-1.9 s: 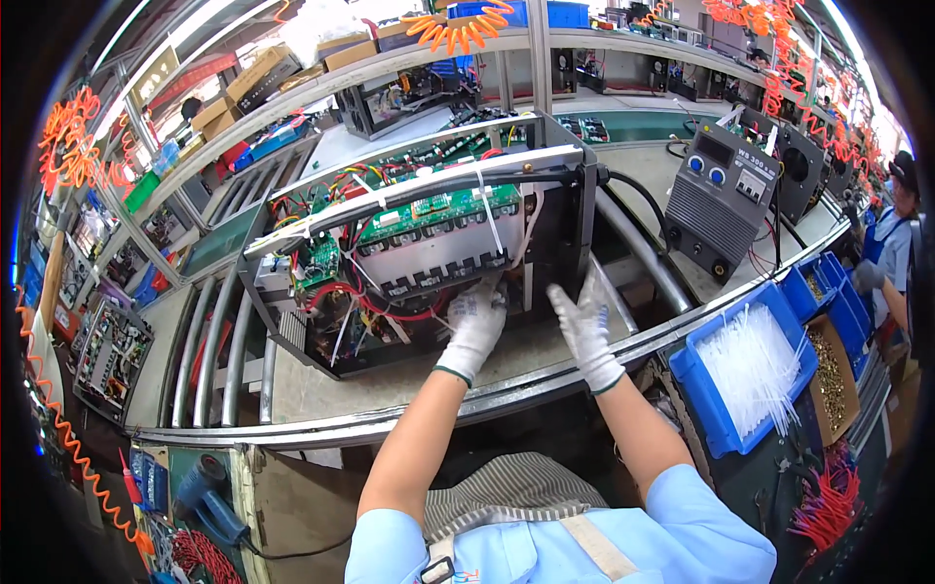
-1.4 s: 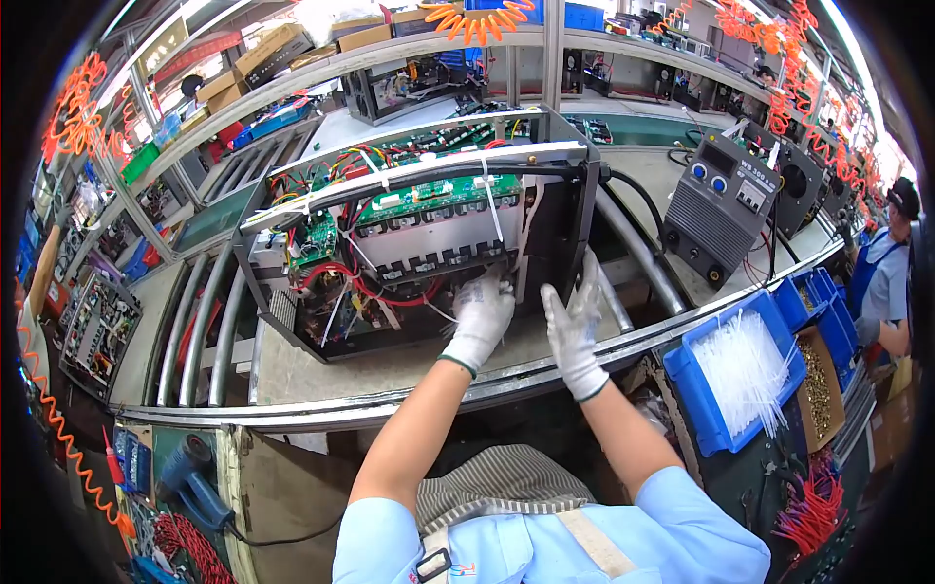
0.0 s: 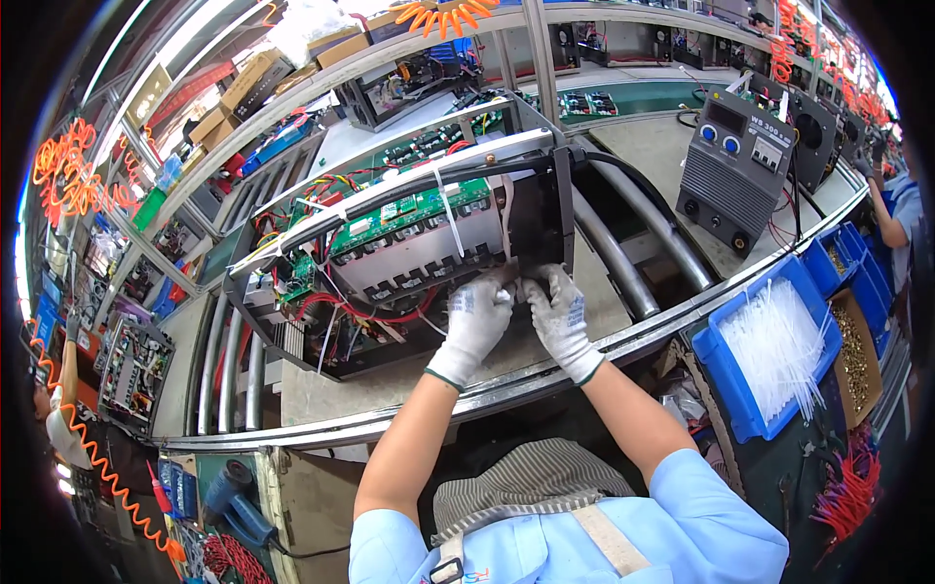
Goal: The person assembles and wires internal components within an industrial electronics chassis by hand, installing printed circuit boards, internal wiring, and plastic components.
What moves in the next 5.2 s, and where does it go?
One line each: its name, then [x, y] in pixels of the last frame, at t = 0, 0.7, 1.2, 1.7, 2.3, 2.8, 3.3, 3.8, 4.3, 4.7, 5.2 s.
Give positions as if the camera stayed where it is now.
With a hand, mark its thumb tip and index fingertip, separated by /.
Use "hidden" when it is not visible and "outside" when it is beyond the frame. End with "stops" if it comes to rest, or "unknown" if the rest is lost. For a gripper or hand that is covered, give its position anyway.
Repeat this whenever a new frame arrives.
open welding machine chassis: [412, 241] [412, 241] [412, 241] [412, 241] [412, 241] [412, 241] [388, 240] [228, 328] stops
thick black power cable: [640, 178] [640, 178] [640, 178] [640, 178] [640, 178] [640, 178] [640, 178] [527, 185] [553, 389] [342, 166] [398, 366]
beige pallet board: [380, 387] [380, 387] [380, 387] [380, 387] [380, 387] [380, 387] [421, 366] [292, 417] stops
bunch of white zip ties: [503, 296] [519, 287] [533, 286] [517, 295] [540, 270] [483, 241] [407, 206] [320, 169] [251, 229] [199, 287] [205, 297]
white zip tie: [517, 289] [527, 288] [535, 287] [534, 280] [532, 271] [268, 344] [268, 344] [268, 344] [268, 344] [268, 344] hidden
left hand: [501, 294]/[500, 282] [519, 290]/[511, 289] [538, 288]/[528, 282] [518, 276]/[512, 261] [547, 267]/[537, 253] [283, 292]/[273, 276] [231, 219]/[238, 217] [408, 152]/[420, 137] [465, 379]/[440, 371] [135, 198]/[162, 214] [394, 295]/[384, 313]
right hand: [526, 283]/[530, 276] [546, 278]/[550, 277] [555, 282]/[553, 277] [550, 303]/[550, 297] [553, 271]/[557, 270] [613, 237]/[650, 207] [486, 241]/[563, 203] [448, 249]/[452, 203] [567, 311]/[573, 302] [603, 253]/[603, 247] [375, 336]/[392, 301]

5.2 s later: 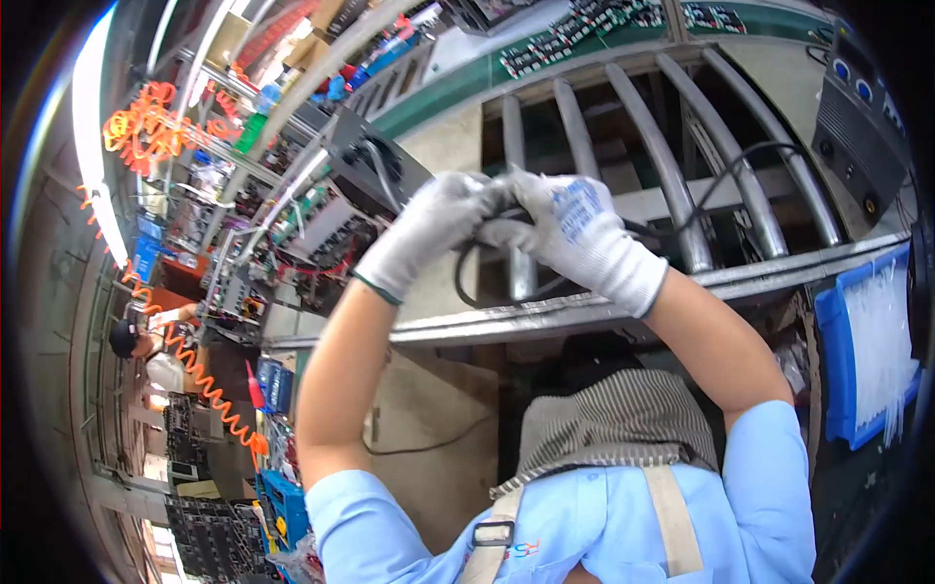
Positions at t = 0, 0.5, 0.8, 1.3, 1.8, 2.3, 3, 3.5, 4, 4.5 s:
thick black power cable: [504, 263] [416, 152] [511, 169] [517, 269] [588, 221] [571, 309] [537, 290] [485, 330] [508, 307] [604, 308]
bunch of white zip ties: [305, 197] [311, 206] [358, 217] [468, 246] [549, 325] [553, 389] [494, 326] [429, 297] [513, 290] [587, 283]
left hand: [511, 191]/[499, 210] [270, 131]/[280, 131] [428, 97]/[398, 101] [496, 244]/[486, 206] [588, 319]/[598, 286] [605, 330]/[614, 311] [506, 302]/[515, 284] [481, 292]/[491, 283] [518, 292]/[523, 287] [605, 280]/[596, 284]
right hand: [485, 232]/[508, 197] [695, 203]/[707, 196] [624, 292]/[621, 277] [524, 227]/[506, 189] [633, 185]/[635, 195] [562, 326]/[569, 295] [554, 257]/[562, 246] [473, 273]/[488, 245] [517, 293]/[534, 250] [618, 275]/[605, 255]

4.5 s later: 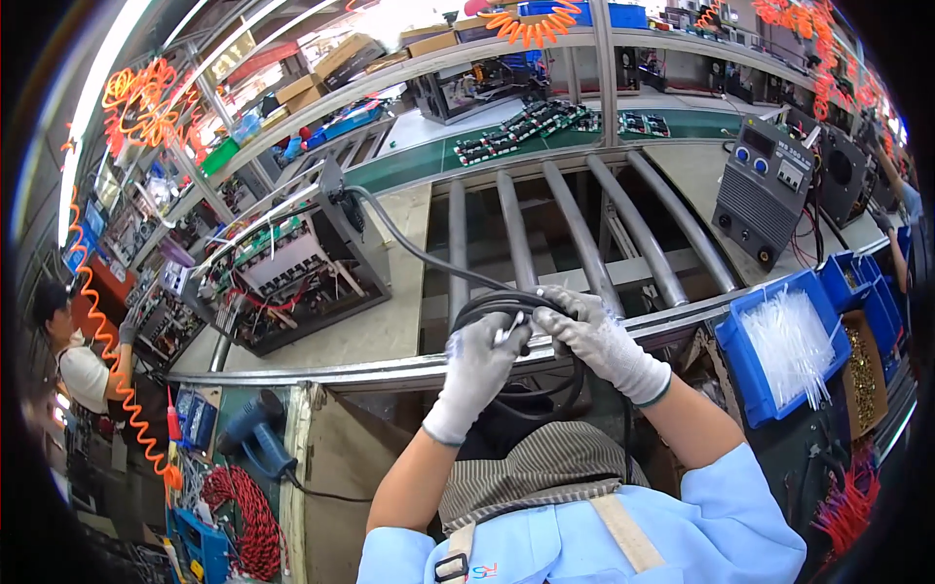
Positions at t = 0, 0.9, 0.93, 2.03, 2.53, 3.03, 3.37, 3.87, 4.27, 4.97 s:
open welding machine chassis: [292, 266] [292, 266] [292, 266] [292, 266] [292, 266] [308, 282] [296, 284] [350, 240] [384, 233] [454, 210]
thick black power cable: [523, 343] [515, 347] [515, 348] [449, 287] [594, 265] [510, 121] [328, 122] hidden hidden [374, 131]
beige pallet board: [365, 328] [365, 328] [365, 328] [365, 328] [365, 328] [365, 328] [365, 328] [380, 313] [472, 299] [476, 321]
bunch of white zip ties: [507, 330] [468, 301] [468, 302] [535, 285] [280, 303] [193, 309] [204, 311] [229, 314] [301, 284] [544, 300]
white zip tie: [520, 318] [520, 293] [520, 293] [547, 277] [595, 219] hidden hidden hidden hidden hidden
left hand: [522, 327]/[514, 331] [508, 308]/[509, 322] [509, 309]/[509, 323] [538, 292]/[526, 279] [312, 324]/[315, 317] [186, 305]/[199, 310] [185, 305]/[197, 311] [230, 299]/[245, 301] [309, 272]/[318, 276] [539, 284]/[545, 264]
right hand: [535, 315]/[523, 304] [523, 327]/[521, 290] [522, 327]/[521, 290] [546, 332]/[535, 313] [618, 231]/[596, 220] [499, 69]/[486, 54] [295, 188]/[286, 173] [443, 127]/[437, 104] [486, 139]/[487, 105] [669, 170]/[684, 145]

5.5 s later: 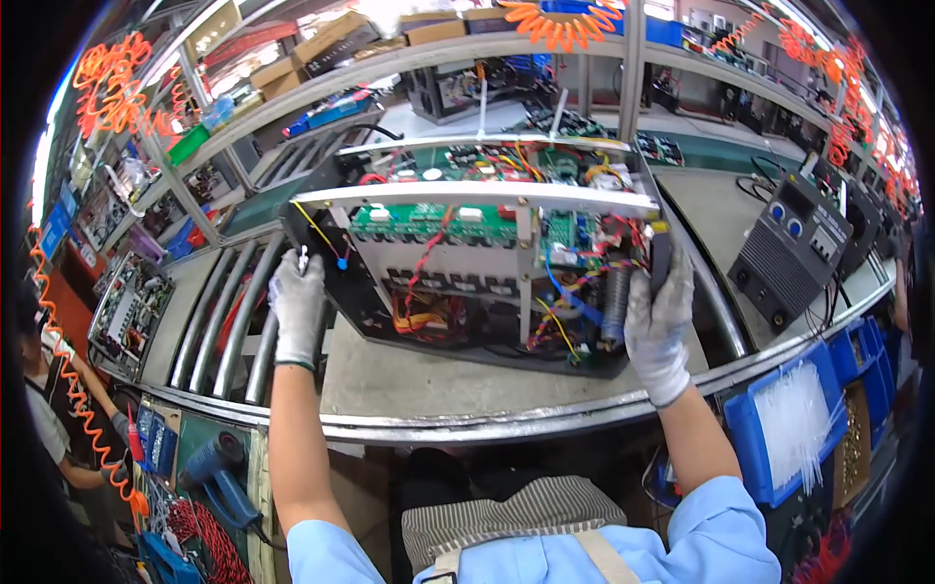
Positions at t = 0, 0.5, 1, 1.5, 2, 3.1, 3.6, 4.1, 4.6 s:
bunch of white zip ties: [302, 260] [294, 341] [519, 421] [451, 417] [439, 393] [475, 402] [435, 410] [481, 415] [396, 411]
blue wire with white connector: [567, 295] [567, 295] [567, 325] [527, 328] [493, 283] [567, 263] [544, 268] stops
left hand: [316, 256]/[305, 254] [312, 316]/[302, 303] [560, 413]/[538, 390] [496, 397]/[491, 382] [462, 372]/[470, 361] [497, 391]/[498, 380] [452, 399]/[472, 391] [501, 421]/[518, 421] [423, 401]/[422, 381]
right hand: [637, 273]/[673, 236] [635, 294]/[642, 263] [596, 315]/[546, 330] [511, 386]/[503, 358] [496, 355]/[488, 348] [569, 273]/[565, 261] [561, 346]/[590, 293] [544, 346]/[547, 312] [536, 405]/[528, 395]

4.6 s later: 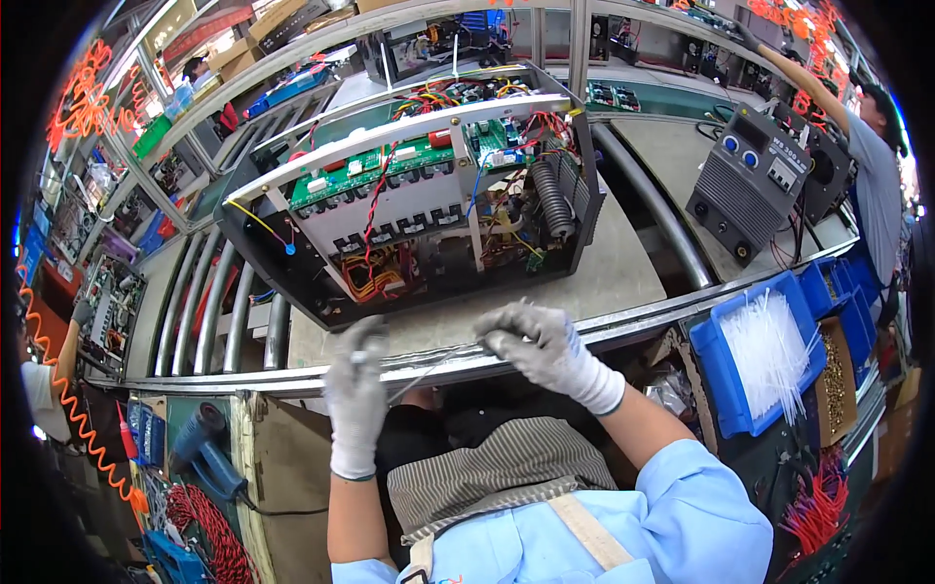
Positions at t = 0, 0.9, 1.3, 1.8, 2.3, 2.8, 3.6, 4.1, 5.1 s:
bunch of white zip ties: [359, 358] [310, 210] [332, 222] [351, 189] [318, 194] [326, 191] [318, 185] [315, 140] [387, 320]
red and black twisted wire: [375, 201] [321, 309] [335, 317] [335, 317] [335, 317] [335, 317] [335, 317] [335, 317] [335, 251]
white zip tie: [435, 365] [312, 183] [350, 162] [355, 158] [320, 144] [333, 144] [331, 142] [324, 127] [345, 183]
left hand: [383, 345]/[381, 325] [326, 200]/[325, 200] [347, 199]/[346, 189] [382, 171]/[389, 176] [346, 161]/[356, 159] [356, 159]/[370, 167] [345, 147]/[359, 154] [342, 134]/[329, 132] [406, 318]/[402, 313]
right hand: [492, 336]/[484, 326] [388, 171]/[379, 139] [388, 160]/[383, 139] [374, 162]/[365, 144] [371, 157]/[343, 140] [371, 155]/[344, 139] [371, 154]/[350, 138] [366, 155]/[353, 144] [425, 337]/[425, 330]

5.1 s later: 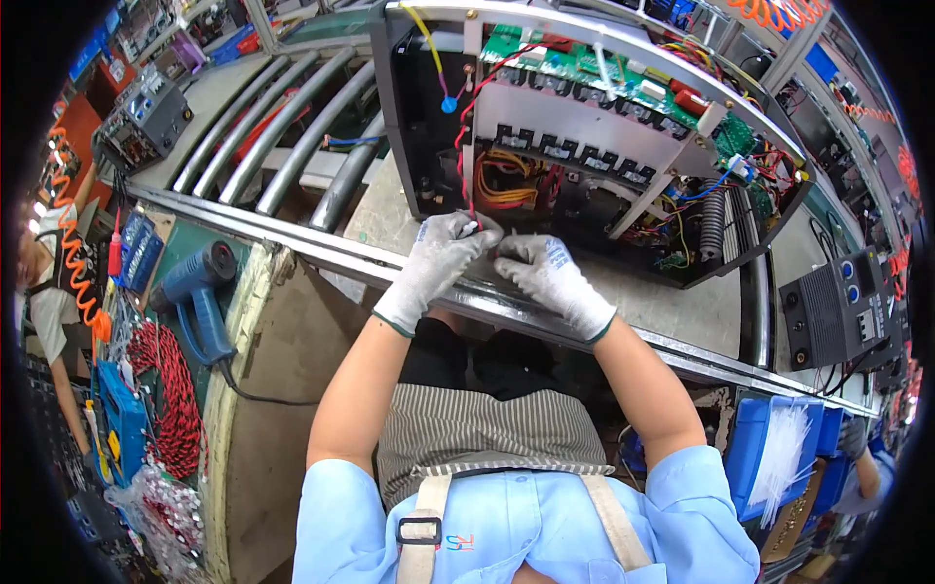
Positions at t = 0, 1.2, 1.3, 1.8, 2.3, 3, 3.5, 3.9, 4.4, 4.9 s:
bunch of white zip ties: [467, 229] [454, 211] [448, 215] [452, 210] [449, 215] [460, 224] [471, 234] [402, 81] [484, 149] [446, 115]
red and black twisted wire: [465, 131] [554, 97] [546, 104] [530, 91] [521, 117] [475, 100] [475, 100] [475, 100] [494, 50] [479, 62]
white zip tie: hidden hidden hidden hidden hidden [511, 306] [518, 218] [586, 114] [492, 55] [483, 76]
left hand: [491, 238]/[486, 230] [463, 220]/[439, 194] [455, 220]/[431, 193] [456, 211]/[434, 181] [461, 222]/[433, 190] [516, 328]/[523, 328] [496, 234]/[488, 218] [436, 66]/[451, 59] [436, 46]/[456, 54] [468, 93]/[468, 75]
right hand: [498, 267]/[498, 258] [543, 187]/[558, 206] [537, 188]/[553, 210] [534, 188]/[549, 191] [543, 203]/[542, 194] [517, 312]/[516, 306] [549, 220]/[547, 197] [624, 170]/[610, 119] [516, 73]/[504, 61] [498, 83]/[501, 79]

